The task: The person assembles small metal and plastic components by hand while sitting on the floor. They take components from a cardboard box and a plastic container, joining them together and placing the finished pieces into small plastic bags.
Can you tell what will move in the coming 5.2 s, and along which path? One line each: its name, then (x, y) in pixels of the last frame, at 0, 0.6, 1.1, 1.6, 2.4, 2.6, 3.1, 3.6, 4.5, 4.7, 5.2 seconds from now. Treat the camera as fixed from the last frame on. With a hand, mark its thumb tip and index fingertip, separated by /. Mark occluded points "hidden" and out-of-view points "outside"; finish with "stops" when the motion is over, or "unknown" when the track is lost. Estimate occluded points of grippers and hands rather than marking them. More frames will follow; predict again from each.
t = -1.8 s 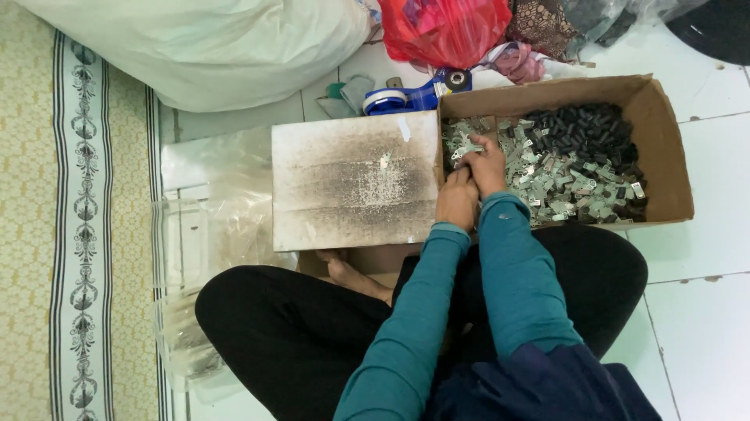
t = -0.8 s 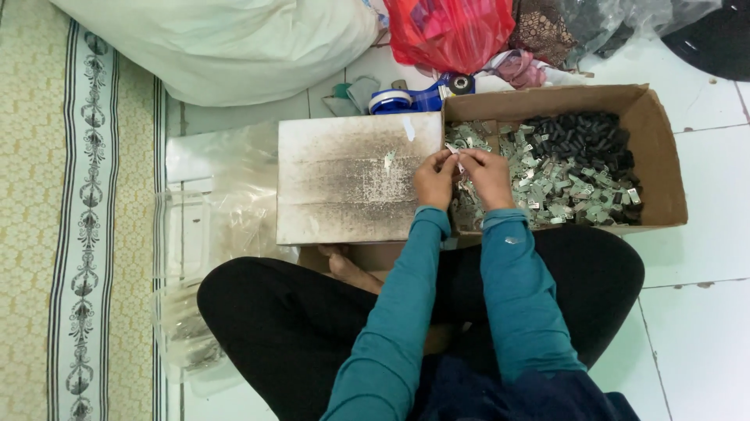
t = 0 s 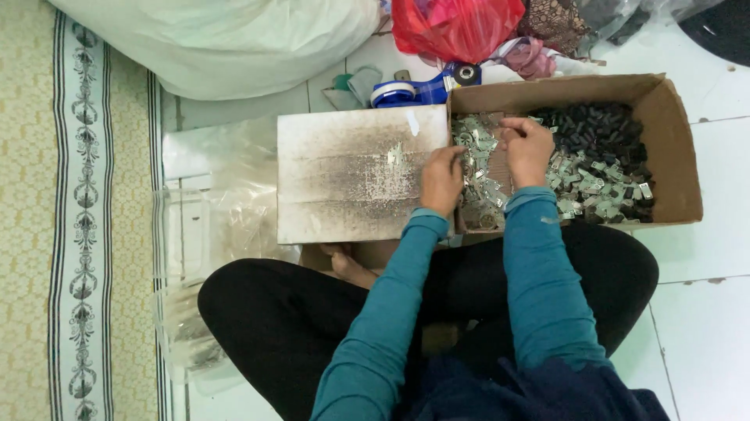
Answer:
small flat metal plate: hidden hidden hidden (477, 153) (406, 154) (408, 158) (408, 158) (408, 158) hidden hidden hidden
left hand: (457, 161)/(466, 149) (474, 178)/(477, 173) (463, 159)/(468, 140) (470, 166)/(469, 146) (416, 171)/(418, 153) (469, 174)/(482, 158) (467, 170)/(465, 158) (461, 162)/(465, 149) (419, 177)/(414, 163) (402, 180)/(402, 163) (481, 178)/(476, 167)
right hand: (505, 131)/(500, 121) (486, 177)/(482, 178) (486, 163)/(486, 160) (479, 159)/(481, 152) (461, 147)/(458, 132) (511, 136)/(511, 126) (470, 170)/(472, 159) (477, 157)/(481, 145) (430, 158)/(426, 131) (439, 152)/(435, 129) (481, 163)/(481, 154)

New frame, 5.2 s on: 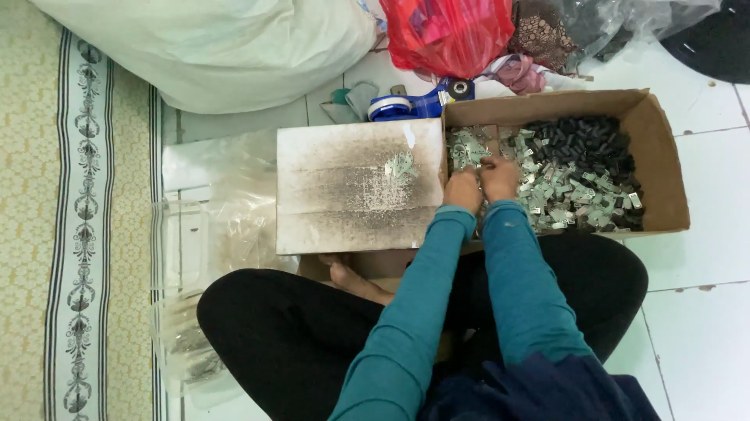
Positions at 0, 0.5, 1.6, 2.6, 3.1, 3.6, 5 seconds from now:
round metal ring piece: hidden hidden hidden (470, 161) (412, 177) stops
left hand: (477, 187)/(472, 175) (467, 179)/(459, 164) (455, 168)/(456, 151) (461, 169)/(460, 154) (404, 178)/(397, 158) (469, 176)/(470, 156) (442, 168)/(449, 142)
right hand: (477, 172)/(477, 163) (470, 188)/(469, 186) (475, 170)/(477, 164) (476, 161)/(478, 151) (436, 164)/(428, 150) (482, 155)/(486, 145) (480, 134)/(478, 123)

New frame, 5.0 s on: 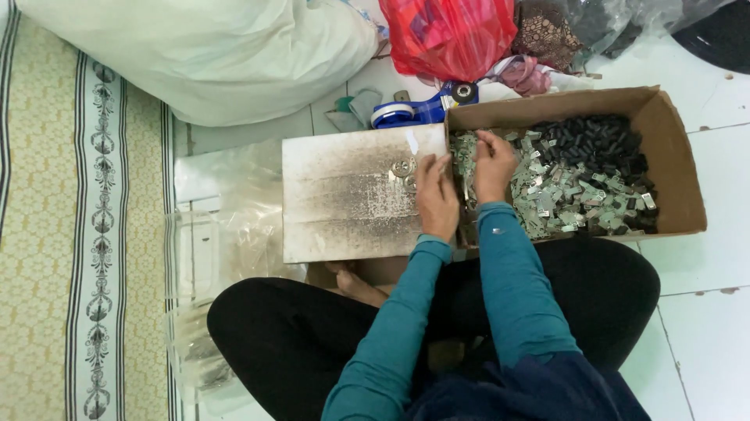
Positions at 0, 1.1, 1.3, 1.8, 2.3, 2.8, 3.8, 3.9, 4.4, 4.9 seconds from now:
round metal ring piece: hidden (486, 159) (469, 158) (404, 182) stops
left hand: (442, 180)/(449, 154) (462, 179)/(466, 156) (464, 172)/(461, 158) (408, 199)/(402, 177) (475, 201)/(476, 187) (468, 189)/(471, 178) (467, 186)/(468, 171) stops
right hand: (481, 144)/(478, 132) (494, 157)/(495, 154) (478, 158)/(478, 153) (443, 168)/(441, 153) (481, 197)/(477, 196) (478, 204)/(477, 201) (495, 176)/(493, 173) (498, 180)/(493, 175) (484, 191)/(497, 188) (490, 185)/(485, 181)

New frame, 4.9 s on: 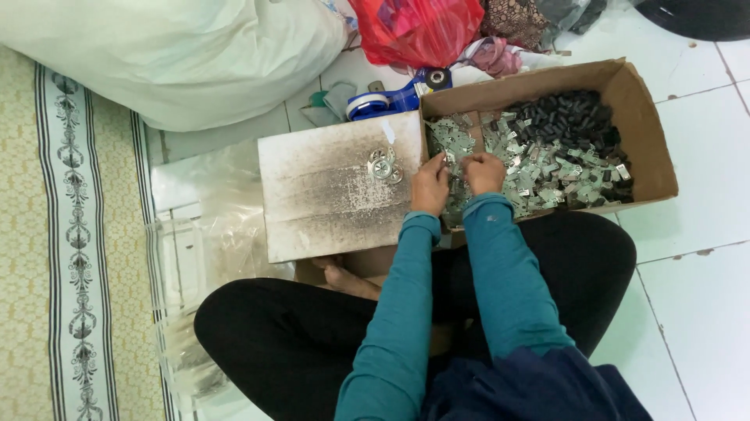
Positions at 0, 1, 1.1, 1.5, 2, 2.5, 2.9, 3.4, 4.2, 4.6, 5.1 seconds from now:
narrow metal strip: hidden hidden hidden hidden hidden hidden (454, 161) (439, 170) (396, 162) stops
left hand: (445, 167)/(443, 151) (412, 166)/(411, 148) (443, 163)/(447, 146) (448, 175)/(450, 166) (448, 165)/(447, 153) (437, 160)/(435, 146) (446, 164)/(443, 155) (434, 168)/(434, 167) (449, 185)/(452, 183) (443, 173)/(446, 158) (435, 167)/(431, 153)
right hand: (468, 162)/(463, 160) (464, 138)/(459, 128) (474, 138)/(472, 128) (457, 177)/(459, 172) (449, 182)/(451, 173) (465, 158)/(465, 155) (465, 155)/(461, 156) (443, 152)/(440, 146) (458, 176)/(453, 169) (458, 177)/(458, 175) (439, 164)/(439, 158)

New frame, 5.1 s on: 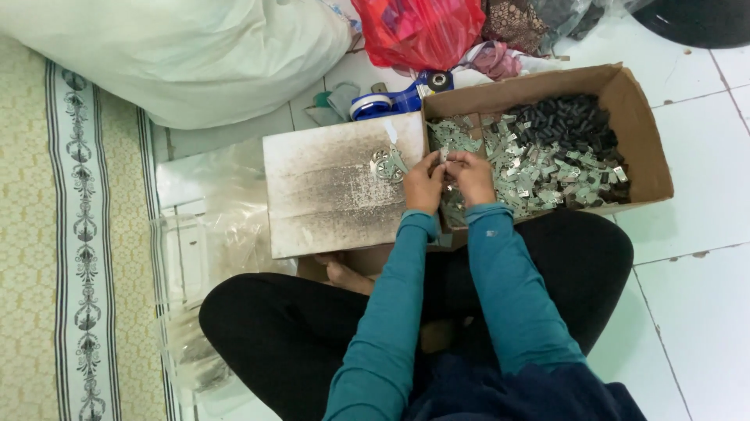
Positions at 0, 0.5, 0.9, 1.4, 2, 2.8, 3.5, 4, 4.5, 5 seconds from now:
small clear plastic bag: hidden hidden hidden hidden hidden (250, 205) (233, 216) (245, 233) (298, 215) (340, 196)
narrow metal strip: (443, 161) (400, 163) hidden hidden hidden hidden hidden hidden hidden hidden
left hand: (440, 166)/(437, 152) (377, 190)/(375, 174) (312, 209)/(312, 200) (247, 231)/(245, 221) (247, 215)/(230, 203) (232, 203)/(233, 197) (176, 180)/(178, 157) (200, 216)/(194, 203) (289, 221)/(278, 195) (313, 205)/(330, 203)
right hand: (444, 163)/(444, 157) (411, 170)/(405, 158) (332, 202)/(320, 199) (260, 253)/(260, 238) (257, 262)/(260, 243) (249, 259)/(255, 241) (261, 197)/(252, 190) (267, 224)/(275, 217) (288, 240)/(295, 232) (359, 176)/(359, 163)

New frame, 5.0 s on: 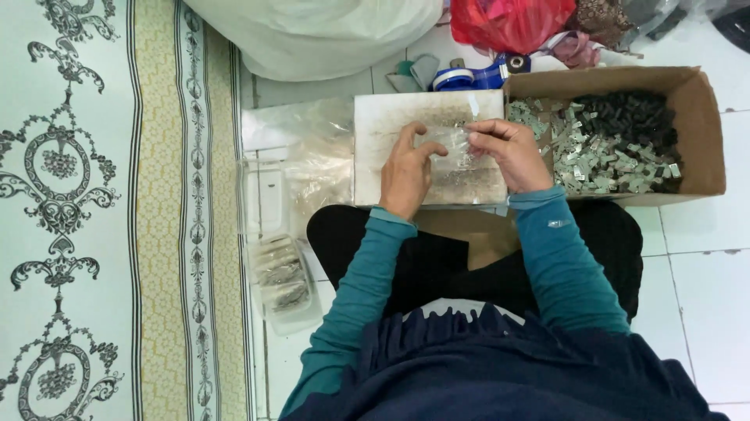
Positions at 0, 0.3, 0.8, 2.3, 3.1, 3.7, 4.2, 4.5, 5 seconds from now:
small clear plastic bag: (448, 152) (444, 156) (445, 159) (436, 148) (440, 124) (446, 158) (441, 137) (443, 123) (442, 128)
left hand: (425, 156)/(441, 157) (417, 155)/(430, 139) (434, 155)/(445, 141) (430, 154)/(436, 133) (419, 128)/(424, 98) (442, 163)/(445, 143) (424, 141)/(427, 113) (425, 130)/(429, 94) (423, 121)/(431, 101)
right hand: (467, 137)/(467, 126) (483, 134)/(485, 118) (497, 134)/(492, 121) (491, 122)/(490, 119) (466, 150)/(465, 126) (483, 130)/(479, 124) (455, 142)/(459, 128) (460, 144)/(464, 130) (476, 122)/(479, 114)

